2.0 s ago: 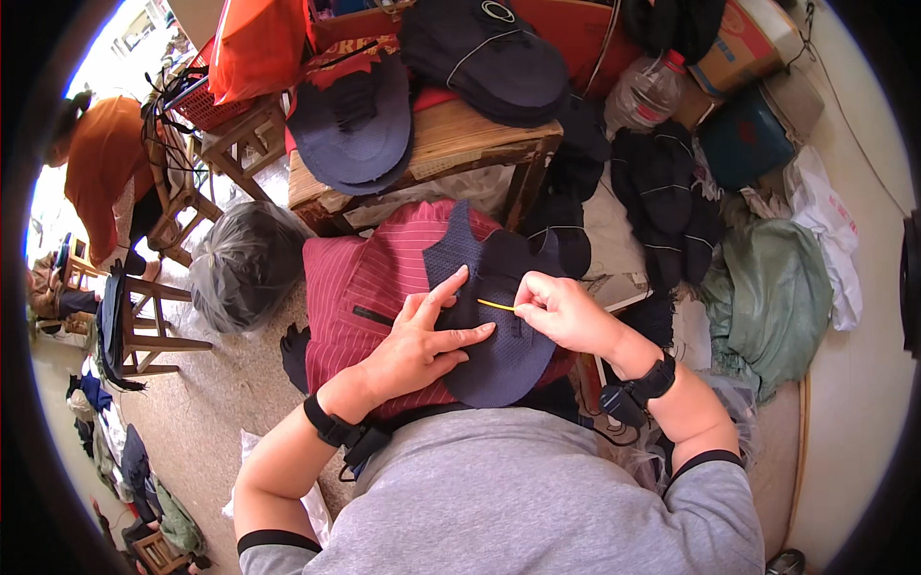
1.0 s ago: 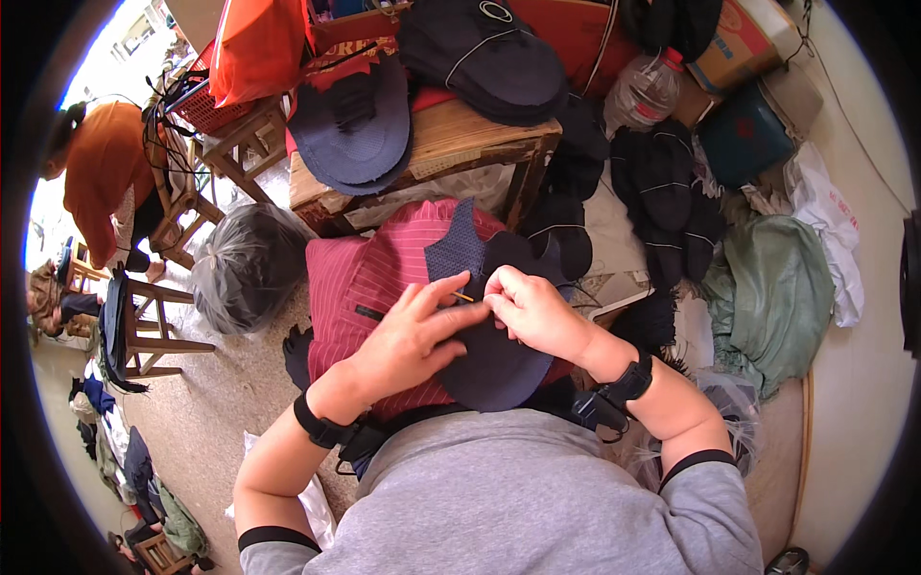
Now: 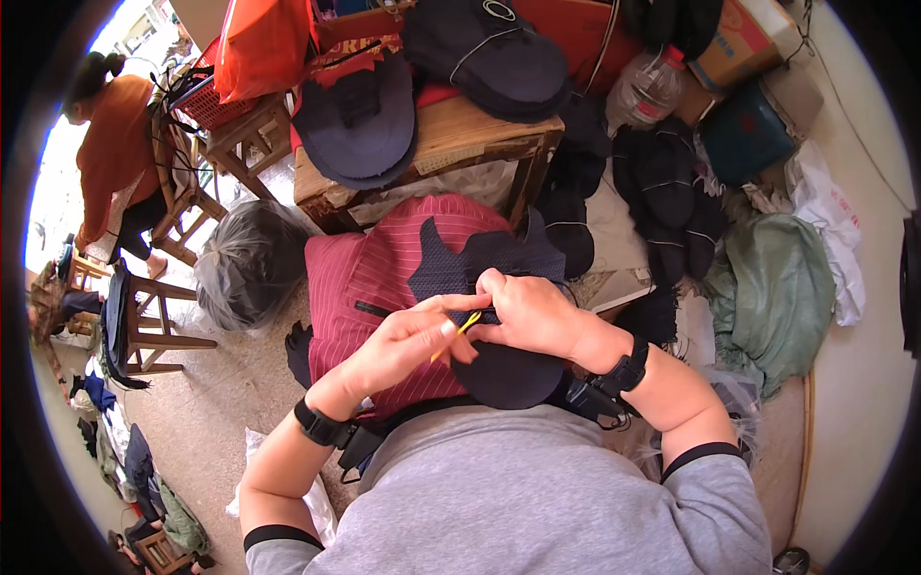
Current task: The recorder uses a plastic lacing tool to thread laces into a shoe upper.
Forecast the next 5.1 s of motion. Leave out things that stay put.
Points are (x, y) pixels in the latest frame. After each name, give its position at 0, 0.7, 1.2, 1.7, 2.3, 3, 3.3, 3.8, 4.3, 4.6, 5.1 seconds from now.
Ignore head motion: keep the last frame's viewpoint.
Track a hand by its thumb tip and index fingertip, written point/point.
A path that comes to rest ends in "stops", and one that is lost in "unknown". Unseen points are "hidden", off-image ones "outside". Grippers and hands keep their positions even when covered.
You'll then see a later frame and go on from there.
navy knit shoe upper: (497, 295) (479, 306) (477, 308) (485, 305) (485, 302) (488, 306) (487, 307) (487, 310) (487, 306) (492, 310) (507, 302)
yellow plastic lacing needle: (456, 335) (257, 276) (441, 293) (445, 315) (490, 318) (524, 306) (522, 309) (535, 293) (579, 246) (604, 254) (654, 179)
black shoelace: (485, 316) (380, 317) (469, 296) (477, 293) (468, 291) (480, 289) (481, 287) (485, 291) (501, 306) (529, 320) (560, 293)
left hand: (456, 333)/(471, 332) (247, 291)/(252, 273) (415, 326)/(430, 284) (432, 336)/(435, 312) (476, 329)/(473, 322) (469, 351)/(464, 311) (469, 351)/(466, 308) (469, 349)/(467, 308) (463, 347)/(442, 317) (467, 352)/(460, 324) (464, 327)/(467, 286)
right hand: (473, 335)/(491, 295) (492, 335)/(515, 282) (511, 317)/(493, 288) (533, 298)/(530, 287) (514, 329)/(516, 303) (552, 302)/(551, 299) (527, 314)/(510, 299) (534, 288)/(516, 301) (591, 253)/(576, 275) (608, 256)/(595, 265) (649, 193)/(626, 191)

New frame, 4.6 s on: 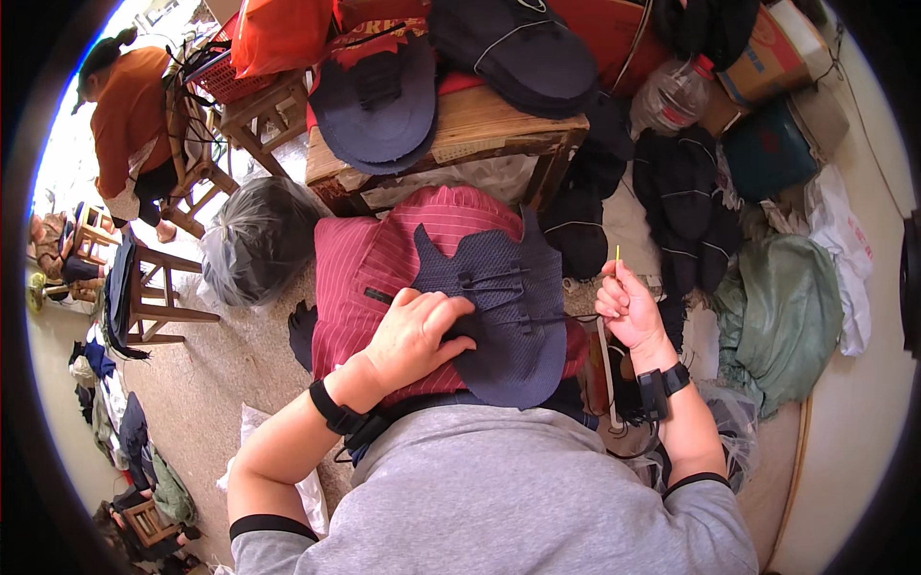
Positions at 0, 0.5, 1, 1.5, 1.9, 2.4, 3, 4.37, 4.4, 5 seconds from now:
navy knit shoe upper: (499, 308) (515, 301) (510, 293) (506, 302) (498, 305) stops
yellow plastic lacing needle: (617, 259) (676, 188) (480, 293) (433, 280) (455, 303) (338, 262) (448, 318) (469, 318) stops
black shoelace: (535, 319) (570, 295) (509, 272) (503, 297) (500, 301) (500, 305) (499, 301) (495, 304) stops
left hand: (470, 348)/(465, 319) (470, 322)/(476, 282) (480, 304)/(495, 290) (428, 291)/(446, 300) (448, 316)/(464, 314) (354, 280)/(360, 274) (428, 327)/(440, 313) (454, 320)/(453, 316) stops
right hand: (621, 261)/(607, 269) (670, 202)/(646, 197) (493, 314)/(491, 318) (526, 324)/(521, 321) (533, 338)/(532, 330) (527, 355)/(537, 343) (529, 332)/(537, 309) (497, 333)/(506, 311) (497, 333)/(506, 311) (485, 336)/(501, 316)

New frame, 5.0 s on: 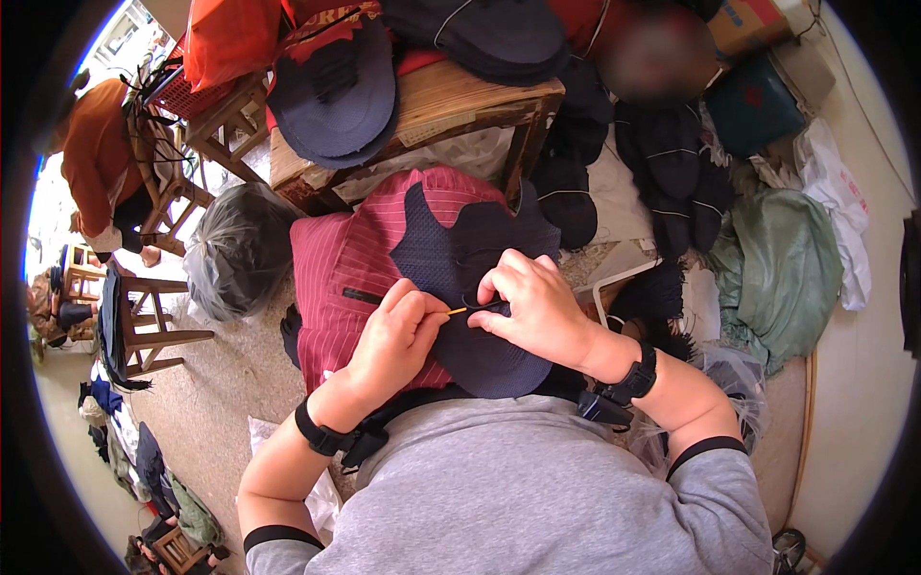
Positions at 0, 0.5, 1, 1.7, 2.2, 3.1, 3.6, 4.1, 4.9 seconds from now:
navy knit shoe upper: (478, 290) (488, 291) (484, 291) (484, 289) (481, 290) (487, 288) (488, 291) (487, 291) (499, 284)
yellow plastic lacing needle: (455, 312) (477, 304) (479, 305) (473, 303) (486, 300) (487, 300) (484, 302) (479, 302) (561, 285)
black shoelace: (481, 292) (493, 297) (493, 299) (486, 288) (481, 286) (485, 287) (486, 290) (481, 289) (502, 282)
left hand: (440, 316)/(438, 314) (458, 312)/(450, 306) (459, 312)/(450, 307) (454, 308)/(450, 309) (461, 309)/(454, 314) (461, 297)/(459, 317) (454, 277)/(458, 313) (457, 275)/(456, 309) (462, 261)/(460, 310)
right hand: (474, 324)/(489, 301) (517, 308)/(532, 297) (515, 308)/(526, 305) (507, 289)/(508, 281) (501, 312)/(493, 296) (508, 299)/(501, 289) (518, 299)/(516, 291) (502, 313)/(516, 290) (585, 301)/(598, 291)

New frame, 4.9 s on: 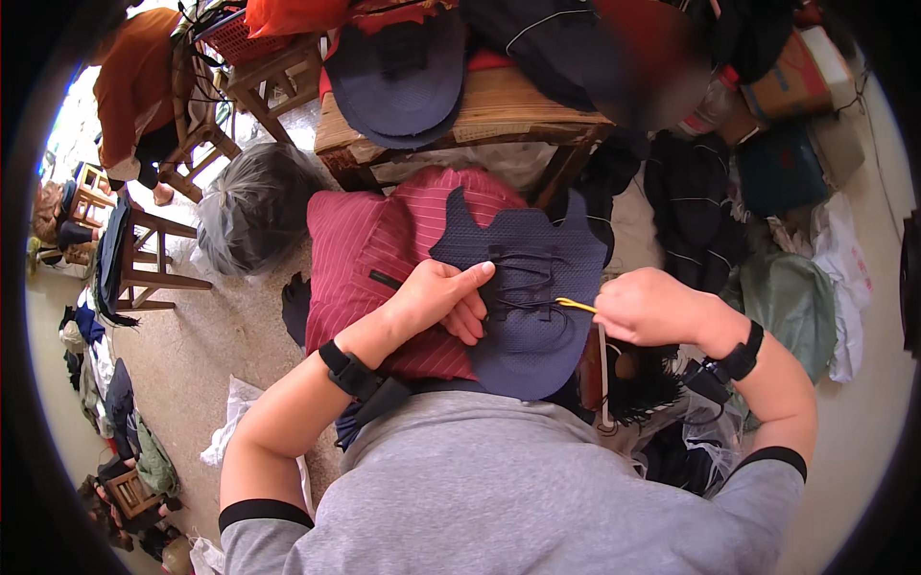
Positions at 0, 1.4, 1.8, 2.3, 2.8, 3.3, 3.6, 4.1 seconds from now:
yellow plastic lacing needle: (578, 305) (564, 284) (565, 280) (569, 300) (561, 297) (560, 294) (559, 293) (510, 294)
black shoelace: (524, 292) (530, 283) (534, 273) (522, 270) (519, 264) (514, 258) (512, 260) (528, 282)
left hand: (490, 264)/(477, 311) (486, 332)/(498, 308) (488, 344)/(521, 307) (495, 344)/(534, 311) (499, 343)/(534, 313) (495, 341)/(532, 311) (494, 341)/(532, 312) (483, 298)/(489, 275)
right hand: (598, 325)/(612, 317) (565, 286)/(566, 284) (573, 284)/(570, 283) (561, 302)/(565, 300) (555, 300)/(557, 297) (542, 295)/(549, 289) (574, 302)/(573, 298) (538, 285)/(538, 299)

